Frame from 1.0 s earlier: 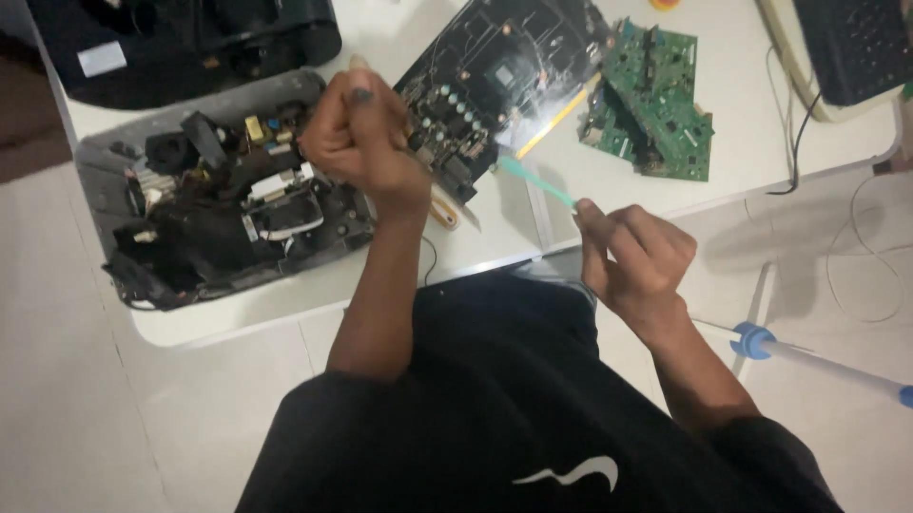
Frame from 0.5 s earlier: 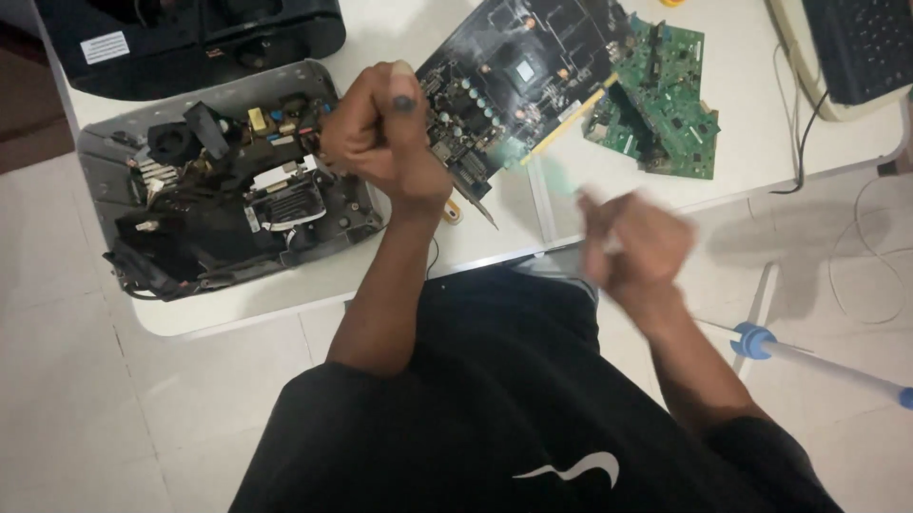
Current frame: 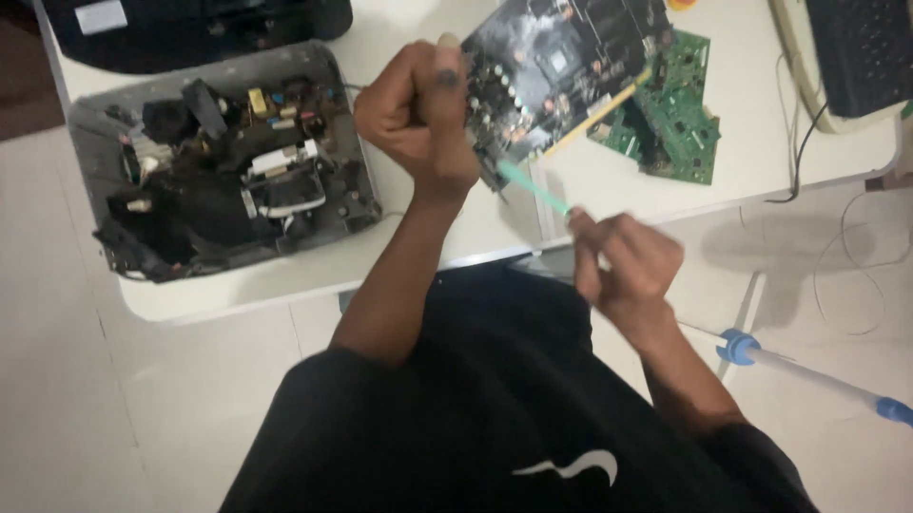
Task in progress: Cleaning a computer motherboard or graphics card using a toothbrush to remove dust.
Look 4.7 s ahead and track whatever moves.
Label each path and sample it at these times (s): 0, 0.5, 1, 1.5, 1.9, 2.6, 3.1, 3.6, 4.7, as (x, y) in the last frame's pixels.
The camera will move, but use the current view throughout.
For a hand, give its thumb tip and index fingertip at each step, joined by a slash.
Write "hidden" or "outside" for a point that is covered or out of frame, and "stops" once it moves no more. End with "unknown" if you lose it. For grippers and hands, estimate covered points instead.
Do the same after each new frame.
black graphics card: (553, 71) (550, 78) (559, 91) (564, 103) (567, 107) (570, 104) (561, 96) (565, 102) (592, 152)
mint green toothbrush: (545, 197) (554, 192) (546, 195) (568, 165) (585, 132) (562, 145) (573, 145) (613, 123) (688, 94)
left hand: (442, 64)/(442, 123) (446, 63)/(440, 129) (481, 84)/(461, 144) (493, 97)/(472, 152) (489, 98)/(463, 157) (480, 93)/(471, 144) (493, 105)/(480, 149) (492, 105)/(479, 148) (494, 126)/(478, 166)
right hand: (589, 210)/(590, 217) (599, 201)/(603, 227) (588, 212)/(586, 227) (600, 188)/(601, 199) (599, 172)/(602, 195) (589, 182)/(589, 180) (617, 170)/(610, 184) (645, 148)/(637, 164) (737, 65)/(724, 94)

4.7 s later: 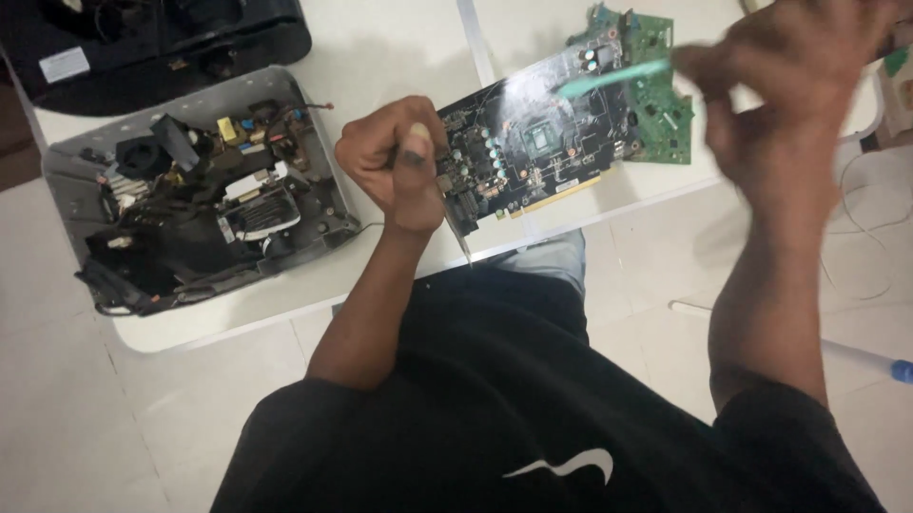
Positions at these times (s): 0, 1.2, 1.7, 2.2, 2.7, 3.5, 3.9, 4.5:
black graphics card: (531, 143) (526, 137) (525, 139) (506, 128) (511, 128) (493, 105) (414, 60) (478, 65)
mint green toothbrush: (635, 73) (582, 90) (597, 74) (639, 60) (630, 117) (591, 136) (734, 80) (593, 175)
left hand: (424, 126)/(424, 168) (442, 131)/(424, 177) (452, 135)/(428, 178) (413, 131)/(410, 176) (395, 112)/(397, 166) (386, 85)/(387, 143) (201, 62)/(264, 122) (380, 112)/(407, 153)
right hand: (679, 39)/(669, 69) (631, 75)/(623, 95) (644, 67)/(628, 96) (685, 65)/(668, 89) (686, 102)/(665, 120) (629, 132)/(618, 145) (728, 106)/(732, 102) (574, 195)/(573, 203)

